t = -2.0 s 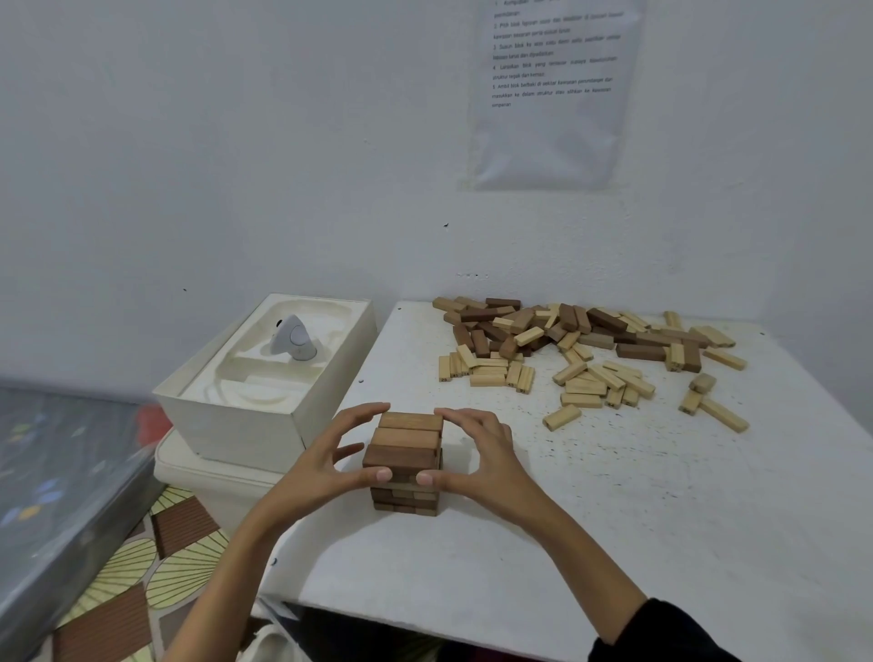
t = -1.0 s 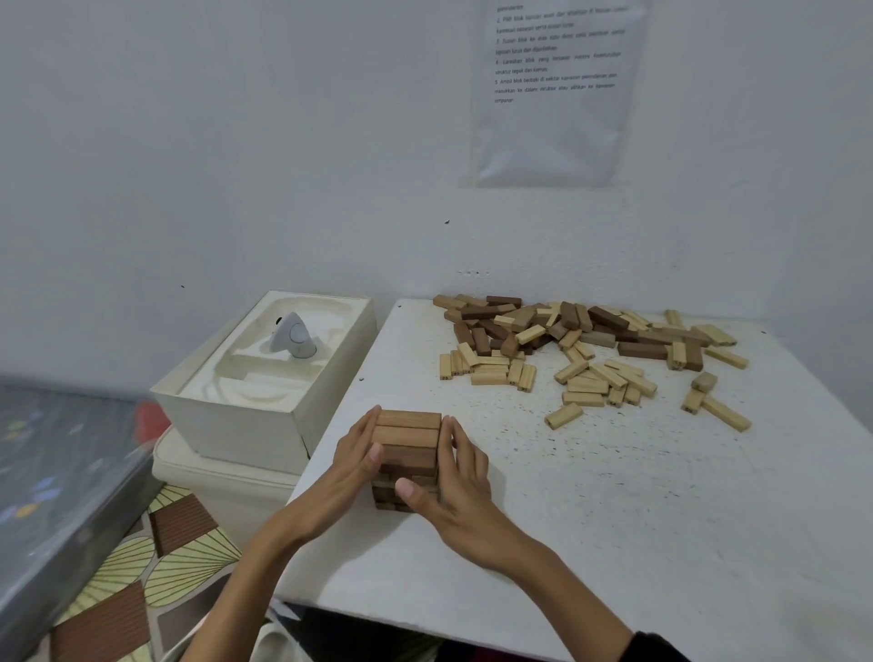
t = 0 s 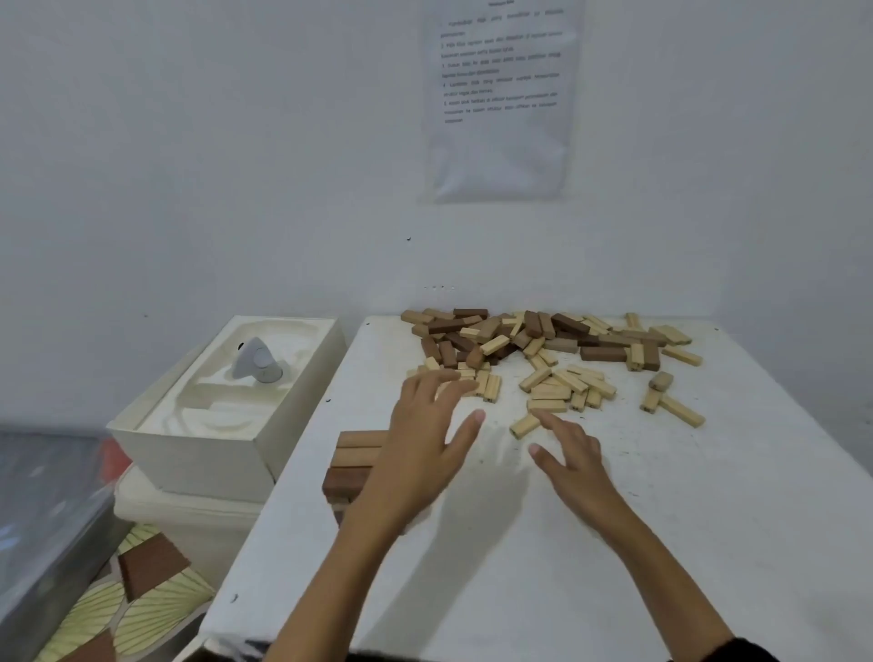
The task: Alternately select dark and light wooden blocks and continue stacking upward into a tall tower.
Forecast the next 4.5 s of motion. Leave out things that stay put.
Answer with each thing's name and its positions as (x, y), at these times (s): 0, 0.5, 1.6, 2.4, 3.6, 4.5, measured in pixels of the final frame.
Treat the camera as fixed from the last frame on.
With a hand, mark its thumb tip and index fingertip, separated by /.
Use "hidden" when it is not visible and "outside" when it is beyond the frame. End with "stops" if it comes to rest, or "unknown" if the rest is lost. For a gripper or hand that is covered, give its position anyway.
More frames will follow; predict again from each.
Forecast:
medium brown wooden block: (603, 354) (603, 354) hidden hidden (559, 458) (534, 484)
reddish brown wooden block: (532, 324) (532, 324) hidden (543, 325) (585, 462) (558, 499)
tan wooden block: (651, 356) (651, 356) (656, 357) (660, 347) (643, 437) (614, 499)
left hand: (487, 404)/(482, 376) (591, 407)/(584, 384) (577, 325)/(564, 318) (561, 326)/(529, 320) (584, 463)/(579, 457) (535, 488)/(555, 475)
right hand: (528, 441)/(526, 404) (631, 442)/(633, 408) (639, 362)/(648, 349) (663, 357)/(655, 343) (643, 443)/(643, 430) (606, 545)/(592, 503)

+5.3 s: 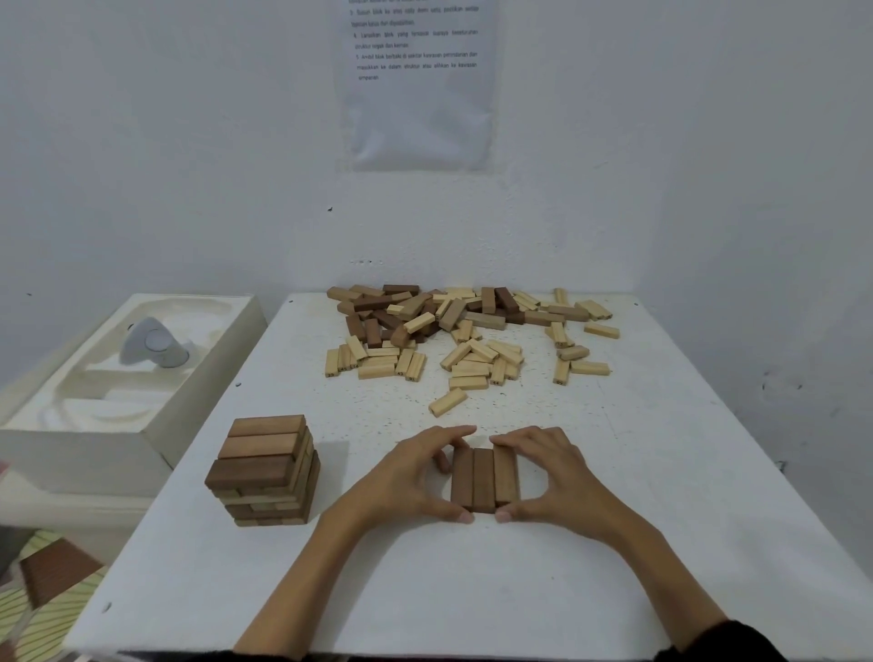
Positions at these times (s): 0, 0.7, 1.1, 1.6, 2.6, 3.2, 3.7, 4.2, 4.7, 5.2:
medium brown wooden block: (462, 476) (461, 478) (461, 479) (460, 469) (239, 427) (228, 440) stops
reddish brown wooden block: (483, 479) (483, 479) (481, 480) (481, 470) (264, 425) (251, 438) stops
tan wooden block: (506, 475) (506, 478) (504, 479) (504, 470) (293, 425) (278, 436) stops
left hand: (473, 515)/(480, 425) (486, 523)/(477, 440) (483, 515)/(478, 447) (481, 509)/(481, 439) (251, 467)/(273, 391) (232, 478)/(261, 407) (224, 485)/(260, 402) (167, 421)/(212, 381) (256, 485)/(242, 382) (258, 477)/(251, 379)
right hand: (488, 518)/(485, 436) (497, 515)/(489, 442) (492, 513)/(484, 443) (486, 510)/(480, 436) (256, 467)/(275, 385) (240, 476)/(265, 396) (240, 477)/(269, 397) (269, 419)/(302, 387) (270, 473)/(290, 391) (273, 472)/(288, 392)

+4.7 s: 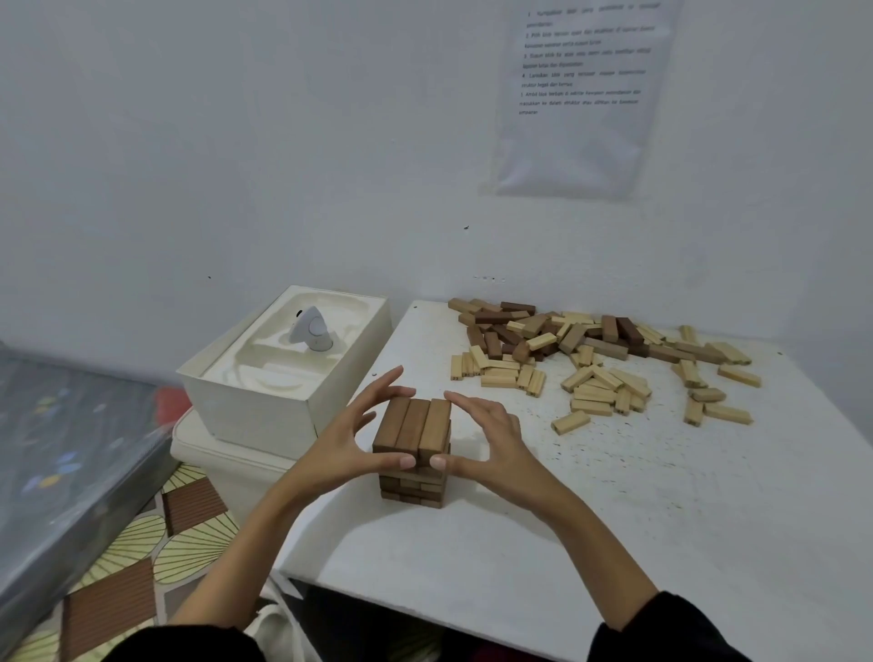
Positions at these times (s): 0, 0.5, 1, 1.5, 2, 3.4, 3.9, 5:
left hand: (416, 462)/(404, 371) (416, 456)/(410, 369) (415, 455)/(416, 374) (407, 461)/(411, 396) (411, 456)/(409, 403) (485, 374)/(477, 339) (618, 412)/(608, 394) (572, 352)/(554, 339)
right hand: (428, 454)/(444, 386) (428, 454)/(440, 385) (429, 456)/(439, 387) (427, 459)/(443, 390) (424, 458)/(442, 391) (534, 415)/(543, 362) (635, 428)/(647, 399) (634, 333)/(631, 315)

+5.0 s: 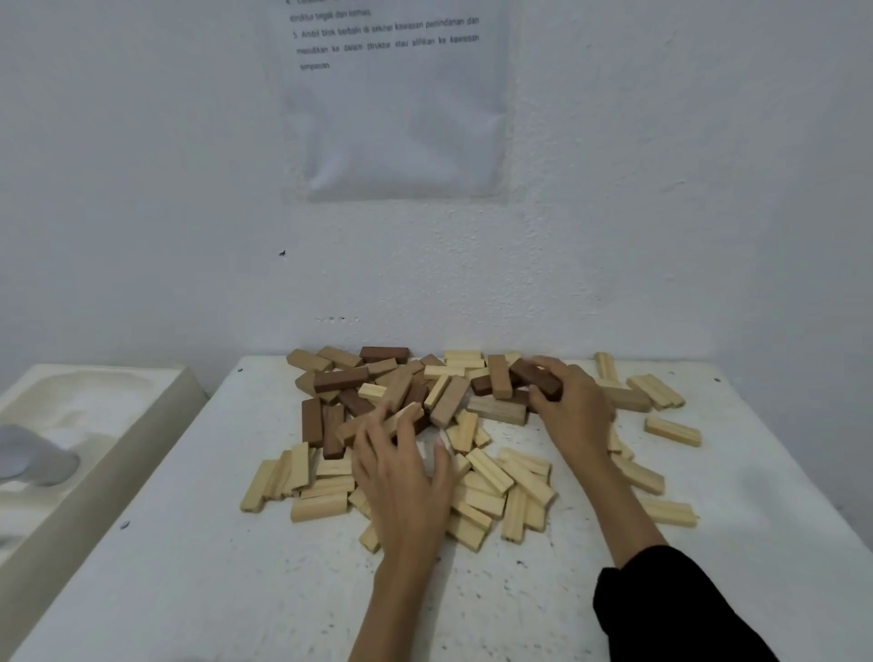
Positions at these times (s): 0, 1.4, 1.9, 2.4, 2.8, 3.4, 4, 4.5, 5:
light orange-brown wooden block: hidden (350, 405) (349, 407) (356, 406) (355, 407) (423, 416) outside outside outside
dark brown wooden block: (491, 384) (491, 384) (491, 384) (492, 385) (488, 395) (535, 496) outside outside outside
dark brown wooden block: (536, 377) (523, 428) (514, 408) hidden hidden hidden outside outside outside
left hand: (437, 439)/(419, 411) (340, 429)/(347, 405) (343, 425)/(346, 402) (347, 426)/(349, 401) (347, 427)/(349, 402) (415, 432)/(421, 405) outside outside outside
right hand: (533, 382)/(527, 355) (540, 432)/(528, 416) (541, 413)/(532, 394) (508, 408)/(482, 369) (495, 400)/(483, 377) (533, 502)/(539, 476) outside outside outside

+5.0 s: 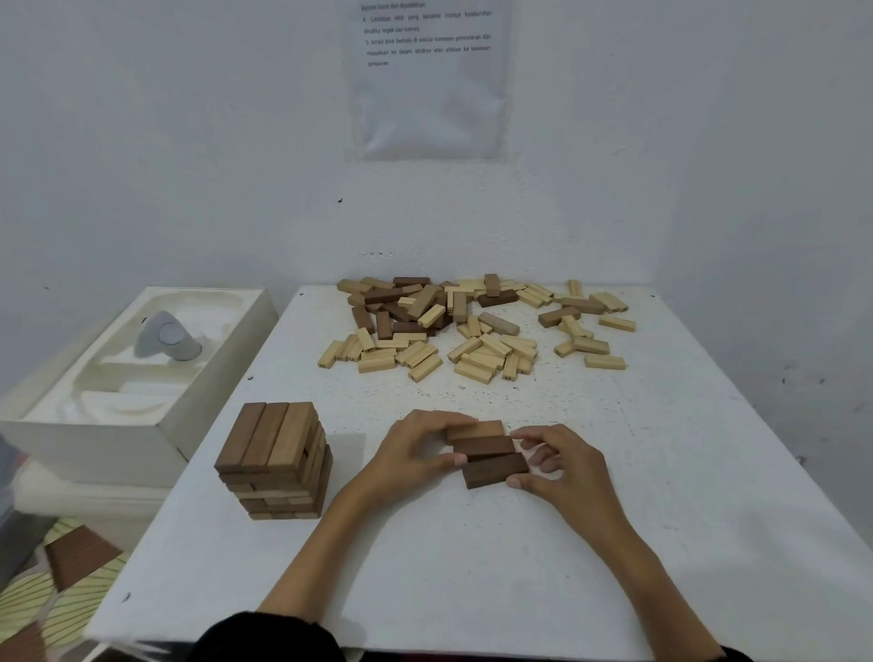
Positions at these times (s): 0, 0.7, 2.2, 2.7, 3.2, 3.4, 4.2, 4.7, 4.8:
light orange-brown wooden block: (475, 431) (475, 427) (482, 426) (484, 426) (483, 426) (484, 427) (483, 424) (481, 349) (448, 336)
dark brown wooden block: (483, 446) (481, 445) (485, 443) (485, 442) (485, 443) (485, 443) (484, 441) (485, 369) (449, 356)
dark brown wooden block: (495, 470) (485, 467) (486, 464) (486, 463) (486, 464) (486, 464) (485, 462) (488, 394) (449, 382)
left hand: (473, 458)/(478, 421) (490, 498)/(440, 412) (482, 486)/(445, 404) (493, 499)/(450, 410) (480, 480)/(460, 397) (476, 479)/(471, 411) (474, 480)/(469, 416) (468, 412)/(460, 338) (428, 399)/(425, 325)
right hand: (502, 480)/(510, 435) (498, 504)/(514, 412) (519, 504)/(521, 422) (516, 501)/(517, 423) (500, 481)/(504, 401) (506, 482)/(494, 415) (508, 480)/(497, 415) (513, 416)/(501, 337) (472, 410)/(467, 327)

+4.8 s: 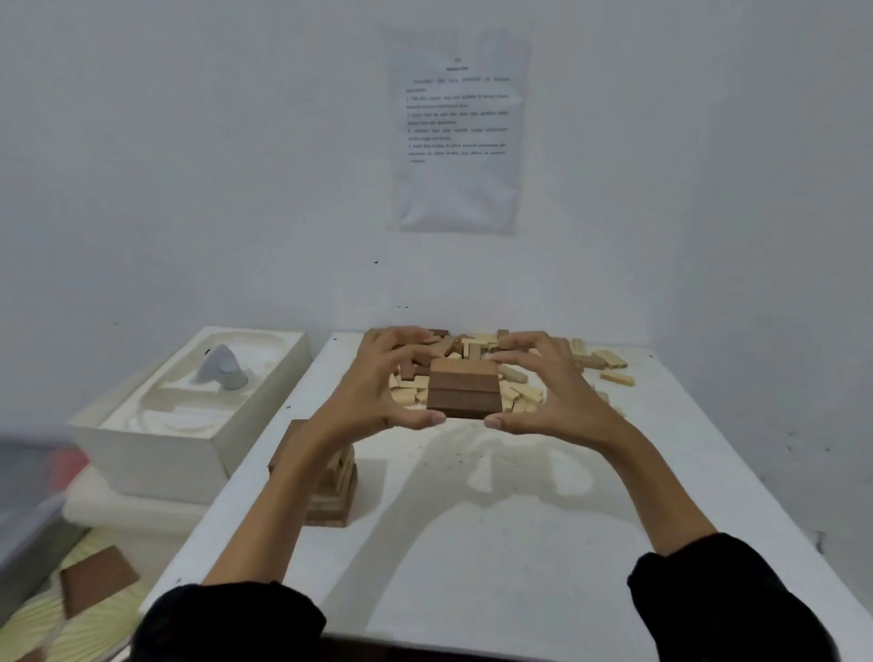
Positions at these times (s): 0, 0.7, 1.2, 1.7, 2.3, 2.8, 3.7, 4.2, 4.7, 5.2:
light orange-brown wooden block: (464, 367) (313, 416) stops
dark brown wooden block: (464, 382) (306, 432) stops
dark brown wooden block: (464, 401) (302, 450) stops
dark brown wooden block: (507, 351) (507, 351) (507, 351) (507, 351) (507, 351) (507, 351) (507, 351) (507, 351) (507, 354) (544, 362)
dark reddish wooden block: (405, 368) (405, 368) (405, 368) (405, 368) (405, 368) (405, 368) (405, 368) (403, 358) (398, 339) (422, 339)
left hand: (446, 415)/(446, 358) (281, 464)/(303, 399) (284, 470)/(303, 404) (285, 453)/(308, 393) (483, 393)/(482, 369) (407, 358)/(397, 359) (398, 353)/(386, 352) (408, 359)/(398, 368) (403, 342)/(404, 340) (427, 341)/(426, 333)
right hand: (481, 424)/(479, 361) (316, 464)/(332, 405) (318, 466)/(334, 407) (330, 464)/(353, 387) (502, 414)/(509, 381) (515, 384)/(522, 370) (529, 355)/(521, 348) (530, 354)/(523, 344) (510, 355)/(519, 342) (538, 363)/(550, 356)

